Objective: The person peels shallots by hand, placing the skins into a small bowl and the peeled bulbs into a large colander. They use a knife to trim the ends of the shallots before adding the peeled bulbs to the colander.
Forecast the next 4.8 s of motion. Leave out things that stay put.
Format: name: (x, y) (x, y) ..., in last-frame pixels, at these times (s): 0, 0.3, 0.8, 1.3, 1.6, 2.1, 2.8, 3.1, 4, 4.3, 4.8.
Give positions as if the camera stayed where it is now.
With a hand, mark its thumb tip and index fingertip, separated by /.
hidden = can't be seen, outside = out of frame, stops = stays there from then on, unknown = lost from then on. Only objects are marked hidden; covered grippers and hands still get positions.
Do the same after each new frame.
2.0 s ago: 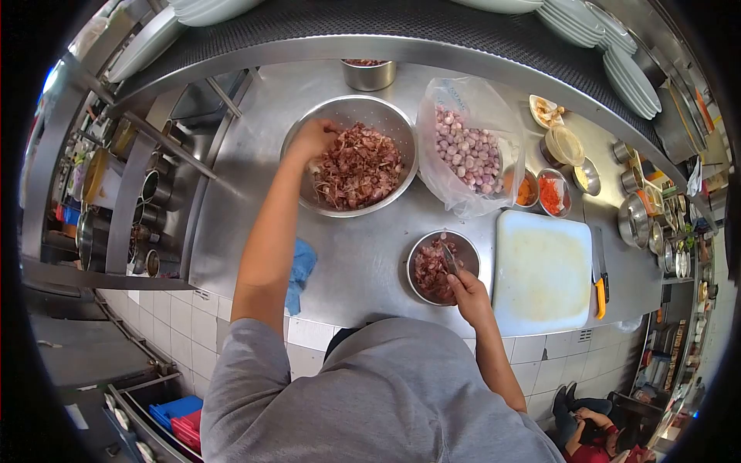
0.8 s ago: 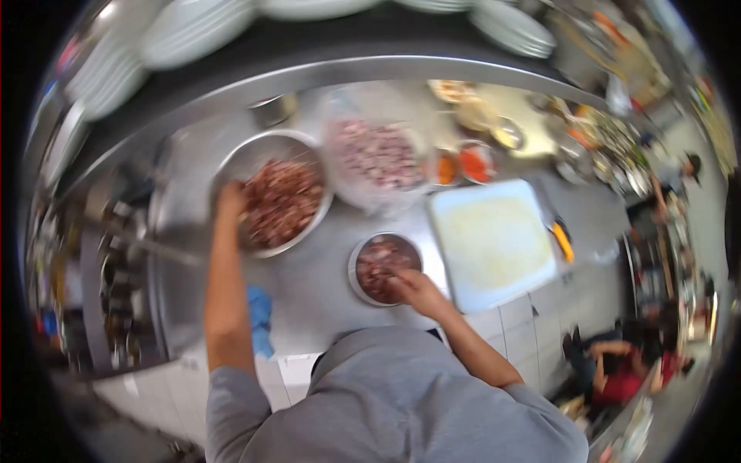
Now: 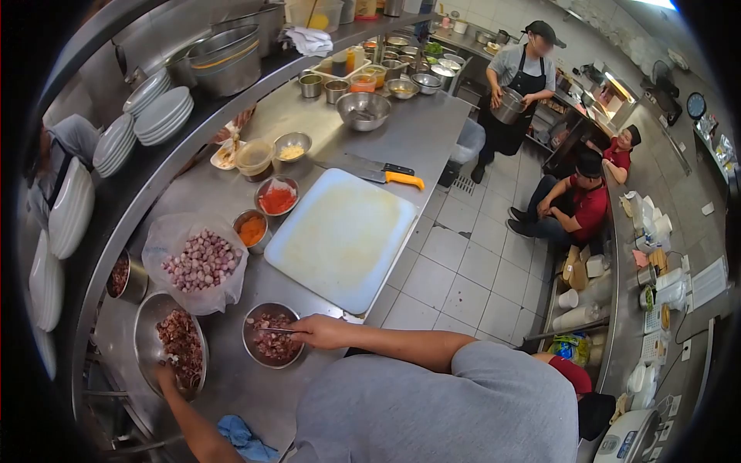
small paring knife with orange handle: (284, 331) (290, 320) (288, 303) (277, 309) (268, 318) (264, 324) (263, 321) stops
left hand: (169, 360)/(164, 359) (174, 360)/(170, 359) (164, 338)/(171, 341) (166, 350)/(172, 355) (159, 353)/(168, 350) (162, 356)/(164, 352) (158, 343)/(164, 340) (161, 340)/(165, 340) (154, 348)/(159, 349) (151, 345)/(160, 347) (158, 350)/(162, 347)
right hand: (295, 339)/(285, 332) (301, 327)/(290, 320) (297, 306)/(292, 309) (289, 315)/(292, 321) (281, 325)/(285, 330) stops

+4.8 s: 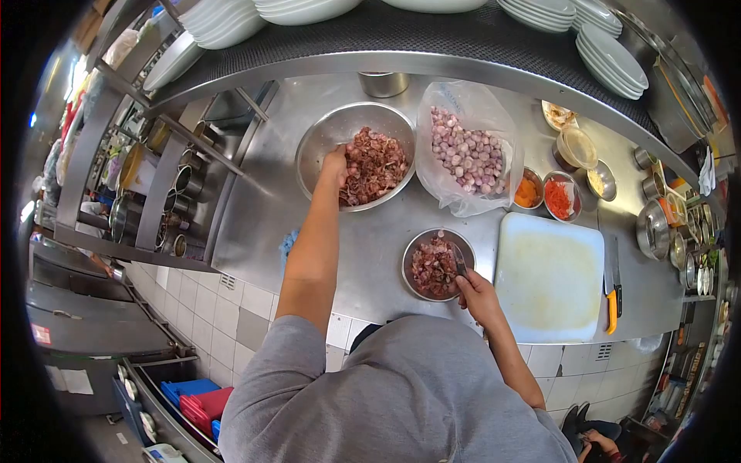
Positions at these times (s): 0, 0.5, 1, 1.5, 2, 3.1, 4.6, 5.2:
small paring knife with orange handle: (461, 264) (460, 262) (461, 262) (462, 263) (459, 262) (459, 262) (486, 251) (476, 267)
left hand: (346, 145)/(353, 148) (333, 114)/(332, 114) (351, 151)/(343, 150) (347, 142)/(340, 145) (360, 150)/(348, 153) (342, 138)/(347, 136) (434, 261)/(441, 250) (455, 275)/(454, 262)
right hand: (459, 278)/(453, 280) (458, 276)/(452, 278) (460, 277)/(453, 277) (460, 278)/(454, 278) (459, 277)/(452, 274) (458, 276)/(455, 284) (472, 263)/(473, 252) (463, 276)/(466, 261)

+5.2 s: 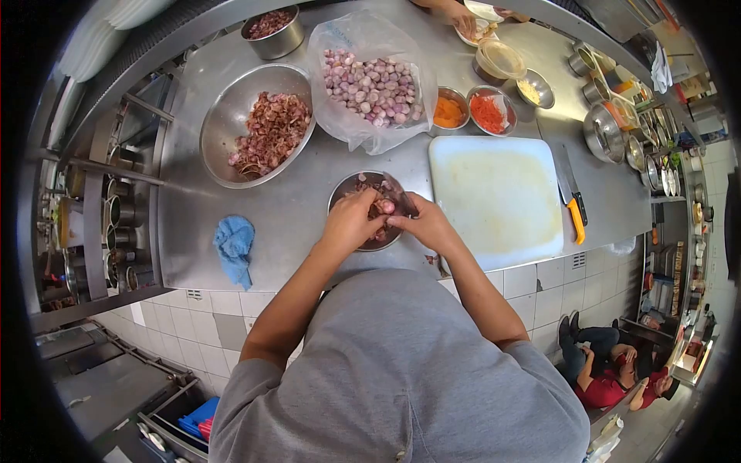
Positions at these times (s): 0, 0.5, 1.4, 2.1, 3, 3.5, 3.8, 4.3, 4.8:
small paring knife with orange handle: (405, 204) (396, 190) (392, 195) (369, 212) (383, 204) (366, 211) (366, 211) (365, 210) (372, 205)
small purple shallot: (387, 207) (383, 202) (373, 203) (355, 203) (362, 198) (352, 196) (351, 206) (354, 199) (358, 203)
left hand: (384, 218)/(378, 205) (372, 212)/(365, 193) (373, 210)/(374, 205) (360, 204)/(364, 204) (363, 206)/(367, 201) (353, 200)/(355, 196) (363, 212)/(365, 207) (353, 202)/(363, 207) (358, 203)/(369, 202)
right hand: (392, 218)/(393, 200) (388, 208)/(391, 196) (376, 203)/(368, 200) (378, 218)/(372, 190) (386, 201)/(376, 193) (372, 222)/(364, 192) (374, 222)/(366, 197) (374, 221)/(367, 190) (380, 217)/(370, 198)

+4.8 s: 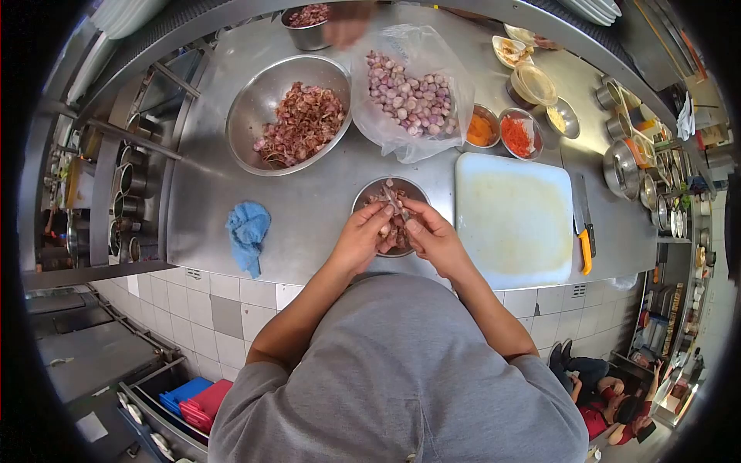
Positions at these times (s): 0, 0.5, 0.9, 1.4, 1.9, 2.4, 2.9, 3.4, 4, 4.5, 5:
small paring knife with orange handle: (402, 213) (409, 217) (412, 217) (417, 210) (393, 220) (409, 206) (399, 217) (410, 215) (395, 216) (415, 208) (418, 212)
left hand: (389, 209)/(400, 210) (383, 203)/(391, 197) (385, 207)/(391, 200) (384, 211)/(388, 202) (378, 205)/(381, 196) (379, 206)/(372, 200) (384, 215)/(376, 207) (373, 202)/(380, 191) (384, 211)/(387, 202) (381, 207)/(386, 198) (383, 134)/(393, 105)
right hand: (409, 225)/(401, 205) (415, 219)/(401, 206) (415, 220)/(404, 203) (420, 213)/(412, 194) (400, 232)/(395, 201) (413, 220)/(415, 187) (406, 230)/(395, 206) (411, 220)/(404, 196) (402, 228)/(395, 200) (417, 216)/(410, 192) (419, 222)/(435, 181)

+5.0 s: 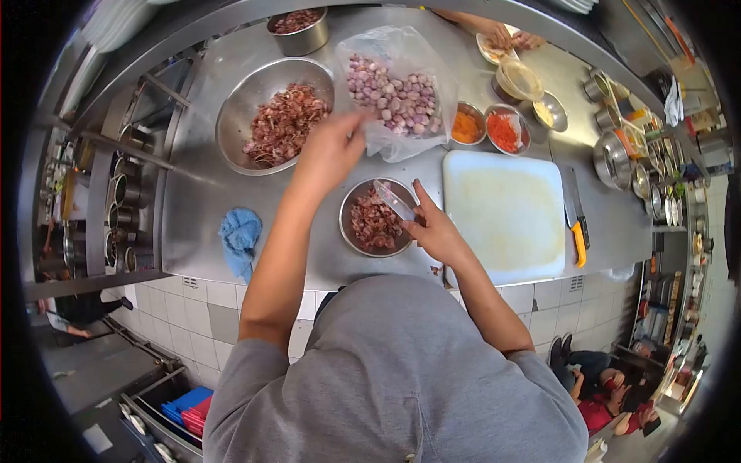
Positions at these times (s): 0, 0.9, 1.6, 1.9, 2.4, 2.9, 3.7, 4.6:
small paring knife with orange handle: (404, 211) (397, 227) (392, 215) (386, 220) (386, 207) (388, 213) (380, 219) (387, 216)
left hand: (364, 135)/(373, 106) (385, 229)/(390, 211) (363, 210)/(366, 194) (365, 214)/(366, 198) (381, 217)/(378, 197) (365, 209)/(368, 195) (361, 209)/(362, 195) (368, 211)/(371, 197)
right hand: (406, 221)/(420, 180) (396, 235)/(387, 236) (395, 223)/(389, 196) (394, 227)/(387, 201) (393, 217)/(390, 198) (391, 215)/(384, 205) (386, 233)/(378, 201) (388, 216)/(380, 205)

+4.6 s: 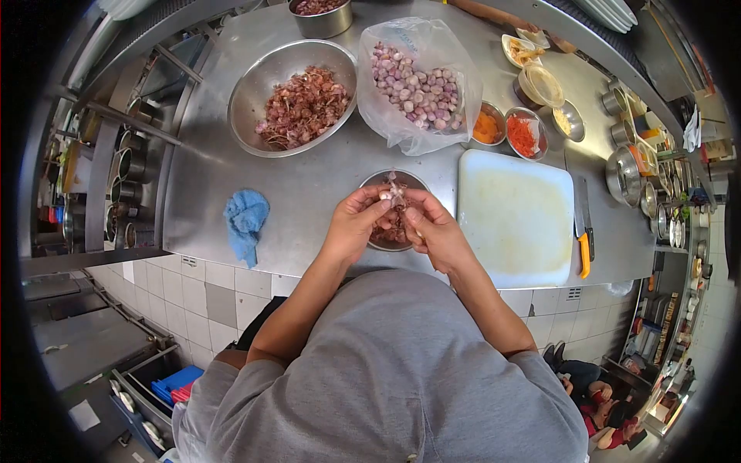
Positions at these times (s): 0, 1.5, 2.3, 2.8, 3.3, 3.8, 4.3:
small paring knife with orange handle: (405, 211) (397, 224) (415, 215) (398, 222) (397, 221) (408, 215) (395, 218)
left hand: (386, 204)/(390, 190) (373, 213)/(373, 195) (385, 206)/(389, 189) (376, 211)/(382, 196) (374, 207)/(379, 195) (376, 210)/(383, 195) (374, 210)/(378, 199)
right hand: (407, 211)/(399, 199) (404, 234)/(409, 201) (417, 217)/(411, 195) (405, 238)/(397, 204) (404, 235)/(399, 201) (410, 224)/(402, 198) (401, 234)/(395, 203)

